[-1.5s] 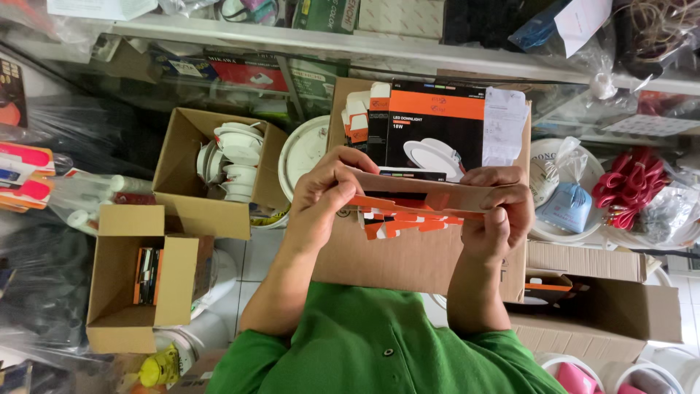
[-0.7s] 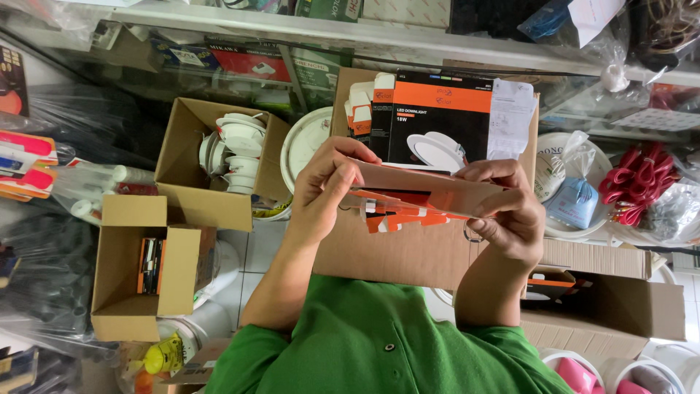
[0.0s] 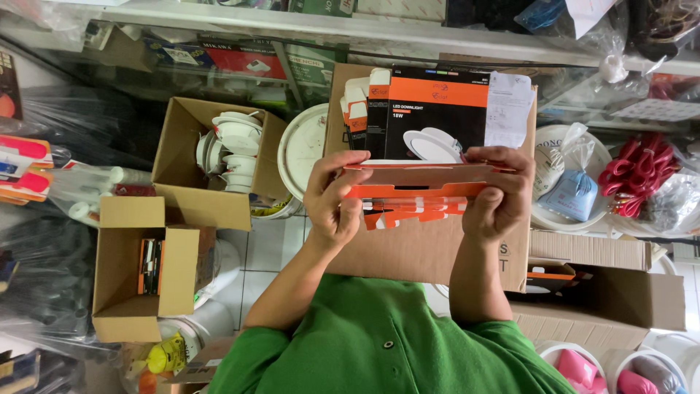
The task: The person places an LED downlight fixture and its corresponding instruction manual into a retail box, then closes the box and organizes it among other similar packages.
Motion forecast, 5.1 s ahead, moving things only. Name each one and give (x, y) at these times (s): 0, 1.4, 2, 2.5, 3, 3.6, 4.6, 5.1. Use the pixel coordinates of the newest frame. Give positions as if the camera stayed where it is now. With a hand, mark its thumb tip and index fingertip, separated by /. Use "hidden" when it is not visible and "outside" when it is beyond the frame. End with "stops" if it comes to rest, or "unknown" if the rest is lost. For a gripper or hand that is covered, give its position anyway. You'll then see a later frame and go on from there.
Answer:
black and orange LED downlight retail box: (418, 181) (416, 186) (414, 182) (414, 191) (415, 190) (416, 194) (419, 201) (423, 198)
left hand: (359, 193)/(366, 171) (376, 186)/(366, 172) (367, 177)/(373, 172) (368, 194)/(376, 183) (359, 200)/(372, 185) (360, 198)/(376, 184) (366, 208)/(384, 191) (366, 214)/(385, 190)
right hand: (490, 196)/(484, 174) (476, 196)/(487, 174) (477, 177)/(468, 174) (459, 199)/(468, 179) (480, 199)/(471, 171) (487, 200)/(477, 172) (491, 210)/(482, 193) (489, 200)/(485, 189)

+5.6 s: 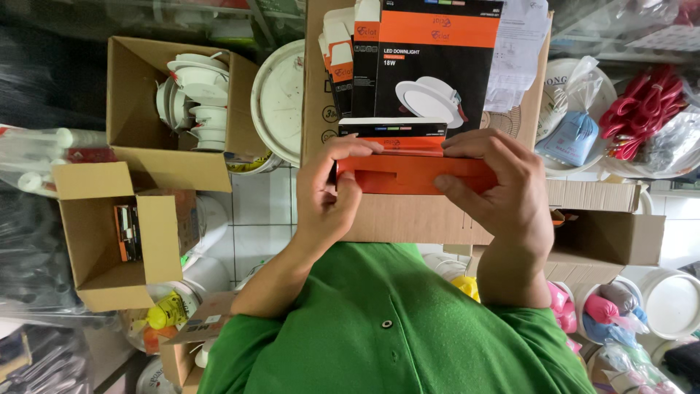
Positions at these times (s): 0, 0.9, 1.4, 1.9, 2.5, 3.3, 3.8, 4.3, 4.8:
black and orange LED downlight retail box: (410, 164) (411, 167) (411, 156) (460, 104) (403, 113) (438, 184) (395, 183) (403, 214) (470, 184)
left hand: (346, 178)/(364, 155) (362, 178)/(376, 158) (337, 177)/(344, 123) (363, 163)/(339, 103) (302, 125)/(298, 89) (328, 228)/(324, 97) (329, 188)/(307, 140) (357, 207)/(338, 154) (441, 168)/(418, 131)
right hand: (435, 175)/(453, 150) (435, 166)/(444, 152) (458, 176)/(513, 139) (562, 139)/(584, 108) (490, 154)/(518, 81) (469, 149)/(480, 111) (467, 220)/(509, 134) (488, 222)/(486, 153) (540, 122)/(555, 96)

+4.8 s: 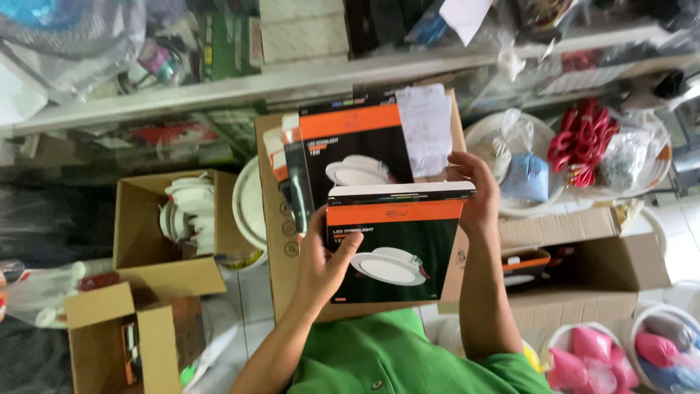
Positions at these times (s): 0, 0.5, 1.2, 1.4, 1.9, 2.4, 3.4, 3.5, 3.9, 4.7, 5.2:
black and orange LED downlight retail box: (392, 243) (425, 219) (421, 217) (422, 222) (370, 243) (342, 259) (346, 274) (347, 274) (353, 267) (378, 260) (378, 255)
white instruction sheet: (425, 129) (425, 129) (455, 120) (494, 109) (484, 111) (444, 130) (425, 152) (425, 151) (442, 146) (432, 145) (415, 138)
left hand: (361, 234)/(341, 207) (391, 202)/(378, 184) (385, 201)/(374, 183) (379, 206)/(367, 183) (330, 240)/(317, 218) (304, 266)/(286, 234) (311, 277)/(296, 242) (310, 277)/(295, 240) (317, 273)/(300, 238) (343, 267)/(326, 234) (344, 263)/(327, 231)
right hand: (451, 180)/(456, 157) (433, 141)/(458, 123) (471, 131)/(478, 125) (499, 128)/(509, 127) (485, 139)/(491, 135) (454, 154)/(459, 146) (436, 178)/(442, 170) (436, 178)/(443, 169) (449, 171)/(456, 164) (443, 161)/(465, 124) (409, 146)/(420, 119)

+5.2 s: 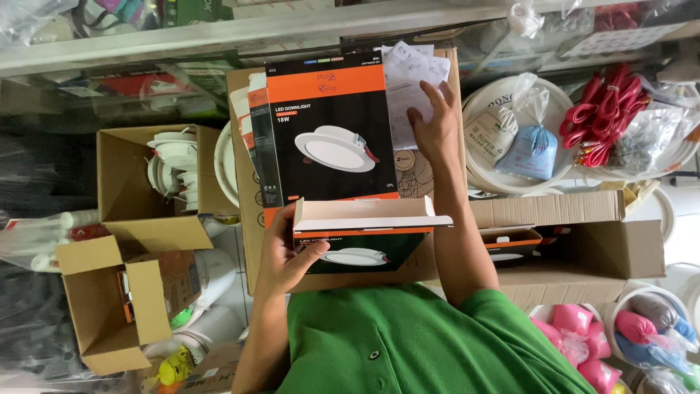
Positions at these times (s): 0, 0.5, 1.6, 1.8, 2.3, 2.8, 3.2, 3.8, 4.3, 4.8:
white instruction sheet: (416, 101) (414, 91) (425, 89) (428, 88) (420, 98) (414, 98) (415, 96) (475, 58) (453, 65) (433, 88)
right hand: (409, 109)/(423, 77) (395, 134)/(395, 101) (428, 113)/(441, 122) (425, 119)/(445, 123) (441, 100)/(450, 105) (414, 133)/(415, 118) (428, 128)/(431, 109) (473, 100)/(475, 98) (460, 114)/(458, 108) (448, 131)/(448, 118)

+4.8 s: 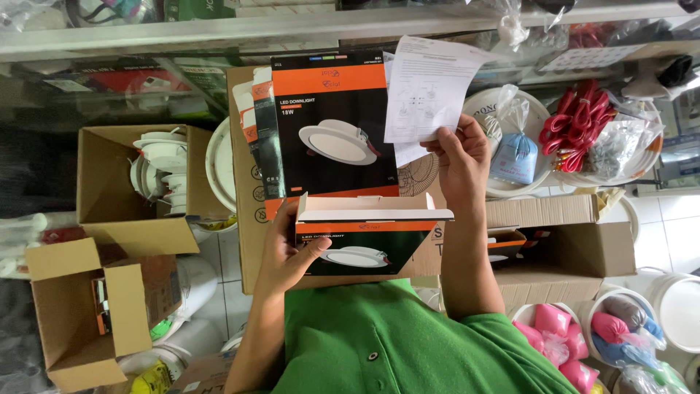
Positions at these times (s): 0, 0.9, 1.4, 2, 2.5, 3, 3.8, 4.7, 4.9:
black and orange LED downlight retail box: (366, 235) (344, 246) (334, 250) (331, 248) (323, 249) (324, 246) (322, 260) (328, 258) (328, 258)
white instruction sheet: (431, 90) (373, 124) (364, 144) (366, 152) (364, 139) (358, 185) (319, 240) (318, 243) (318, 251)
left hand: (328, 240)/(315, 207) (305, 250)/(293, 212) (296, 253)/(286, 215) (295, 250)/(281, 212) (291, 246)/(257, 196) (290, 259)/(282, 239) (289, 270)/(277, 250) (295, 267)/(275, 240) (295, 267)/(275, 241)
right hand: (445, 130)/(445, 118) (405, 161)/(426, 139) (393, 172)/(398, 154) (391, 180)/(395, 156) (389, 179)/(397, 150) (392, 193)/(395, 178) (355, 254)/(347, 243) (356, 268)/(347, 251) (357, 267)/(351, 256)

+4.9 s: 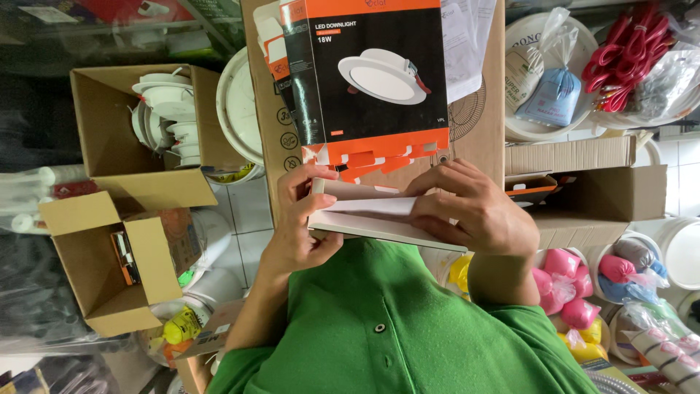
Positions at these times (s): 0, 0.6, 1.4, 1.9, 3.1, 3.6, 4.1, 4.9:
black and orange LED downlight retail box: (383, 216) (377, 207) (187, 264) (145, 205) (158, 173) (151, 169) (104, 167) (113, 196)
white instruction sheet: (374, 208) (365, 204) (173, 260) hidden hidden hidden hidden hidden
white round LED downlight: (164, 82) (164, 82) (164, 82) (164, 82) (176, 93) (149, 85) (66, 64) (101, 164)
left hand: (340, 225)/(328, 197) (332, 217)/(319, 202) (139, 278)/(135, 239) (109, 224)/(94, 210) (126, 167)/(127, 162) (120, 168)/(117, 160) (72, 189)/(58, 171) (67, 212)/(33, 169)
right hand: (419, 225)/(415, 213) (471, 237)/(416, 182) (237, 282)/(224, 229) (125, 158)/(123, 148) (176, 91)/(178, 87) (161, 87)/(158, 83) (83, 66)/(112, 62) (124, 193)/(174, 184)

